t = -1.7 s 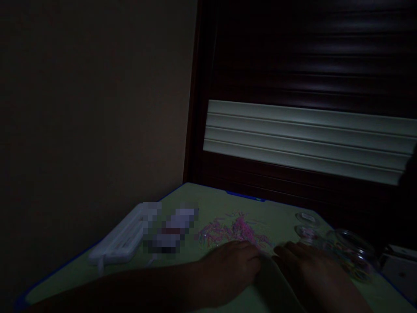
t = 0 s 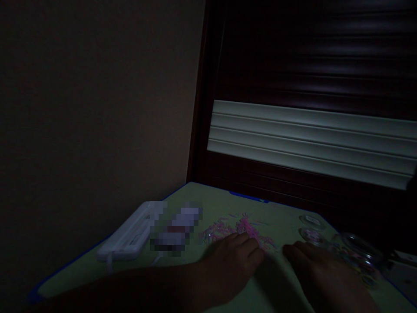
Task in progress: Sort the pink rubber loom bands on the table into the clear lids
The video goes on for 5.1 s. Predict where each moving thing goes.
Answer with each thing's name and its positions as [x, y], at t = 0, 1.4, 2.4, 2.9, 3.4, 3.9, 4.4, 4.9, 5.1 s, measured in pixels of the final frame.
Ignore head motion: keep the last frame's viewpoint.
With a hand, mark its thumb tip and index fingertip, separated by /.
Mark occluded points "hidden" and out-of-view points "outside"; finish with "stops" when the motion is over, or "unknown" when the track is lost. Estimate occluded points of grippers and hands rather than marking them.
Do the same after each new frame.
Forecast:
right hand: [307, 269]/[286, 265] [341, 263]/[318, 249] [289, 267]/[280, 276] [290, 269]/[281, 277] [290, 268]/[275, 269] [290, 270]/[278, 273] [287, 268]/[275, 270] stops

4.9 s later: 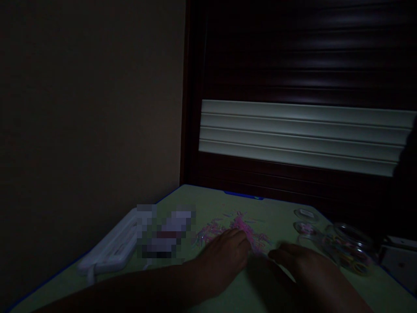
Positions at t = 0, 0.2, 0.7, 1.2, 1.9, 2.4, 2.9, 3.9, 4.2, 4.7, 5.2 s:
left hand: [245, 255]/[248, 257] [247, 255]/[249, 257] [253, 266]/[251, 268] [255, 268]/[252, 272] [253, 263]/[249, 267] [251, 263]/[247, 267] [251, 262]/[248, 266] [252, 276]/[247, 276] [249, 276]/[246, 277] [249, 269]/[248, 278] [248, 265]/[249, 272]
right hand: [281, 265]/[270, 269] [280, 265]/[268, 267] [279, 263]/[271, 272] [277, 263]/[274, 276] [297, 259]/[283, 260] [335, 254]/[313, 243] unknown

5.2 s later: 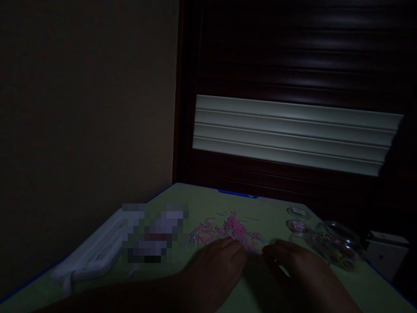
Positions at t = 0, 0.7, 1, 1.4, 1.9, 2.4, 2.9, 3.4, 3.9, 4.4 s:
left hand: [241, 265]/[242, 272] [242, 263]/[247, 268] [243, 264]/[246, 269] [244, 264]/[246, 269] [245, 264]/[247, 270] [245, 264]/[246, 270] [243, 264]/[245, 270] [243, 263]/[245, 270] [242, 264]/[244, 270] [224, 248]/[230, 250]
right hand: [276, 257]/[265, 266] [275, 264]/[259, 265] [277, 265]/[264, 272] [274, 262]/[264, 269] [278, 263]/[264, 270] [299, 255]/[279, 248] [326, 253]/[305, 239] [325, 256]/[306, 244] [300, 259]/[280, 251] [279, 270]/[266, 274]

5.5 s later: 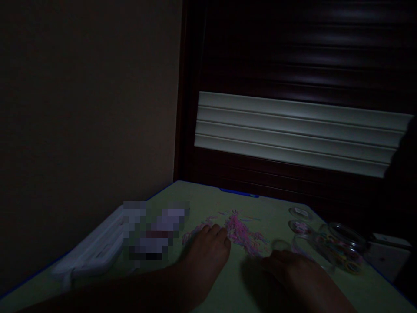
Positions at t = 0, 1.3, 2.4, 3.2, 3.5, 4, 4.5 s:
left hand: [219, 248]/[224, 247] [223, 250]/[227, 252] [246, 251]/[248, 257] [253, 263]/[256, 268] [252, 260]/[253, 267] [249, 252]/[251, 264] [247, 255]/[249, 266]
right hand: [278, 275]/[264, 278] [278, 275]/[265, 279] [277, 275]/[261, 273] [273, 277]/[261, 279] [278, 276]/[263, 279] [285, 271]/[271, 273] [314, 259]/[293, 248]

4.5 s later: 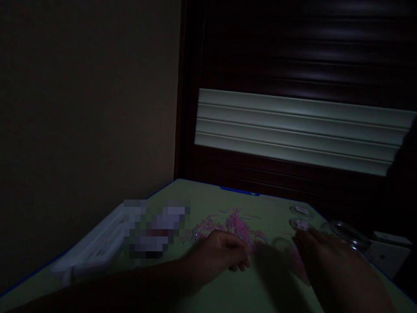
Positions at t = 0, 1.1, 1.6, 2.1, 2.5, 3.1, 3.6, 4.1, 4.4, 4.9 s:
left hand: [249, 253]/[250, 264] [249, 251]/[249, 263] [248, 253]/[250, 262] [248, 251]/[249, 257] [238, 240]/[241, 246] [232, 253]/[238, 256] [230, 253]/[235, 255] [231, 251]/[232, 255] [230, 252]/[233, 256] [240, 252]/[238, 259]
right hand: [316, 257]/[295, 246] [339, 252]/[322, 252] [338, 253]/[319, 251] [304, 253]/[285, 244] [281, 262]/[270, 262] [279, 266]/[268, 266] [279, 269]/[269, 269] [277, 269]/[269, 272] [272, 268]/[266, 271] [271, 268]/[263, 270]

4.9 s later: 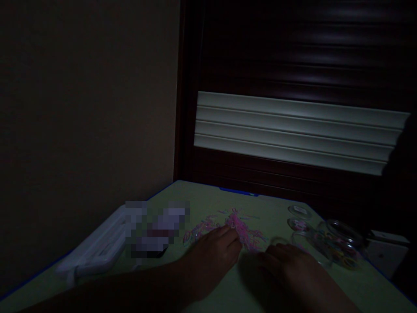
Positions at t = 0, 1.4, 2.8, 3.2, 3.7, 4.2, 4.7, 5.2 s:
left hand: [239, 252]/[237, 259] [243, 262]/[241, 266] [241, 264]/[239, 268] [241, 263]/[239, 268] [239, 260]/[237, 264] [218, 237]/[223, 242] [211, 240]/[218, 243] [215, 253]/[214, 259]
right hand: [269, 267]/[261, 269] [277, 264]/[266, 266] [329, 254]/[310, 251] [320, 252]/[300, 243] [275, 268]/[267, 272] [277, 271]/[267, 273] [278, 270]/[269, 274] [276, 276]/[267, 279]

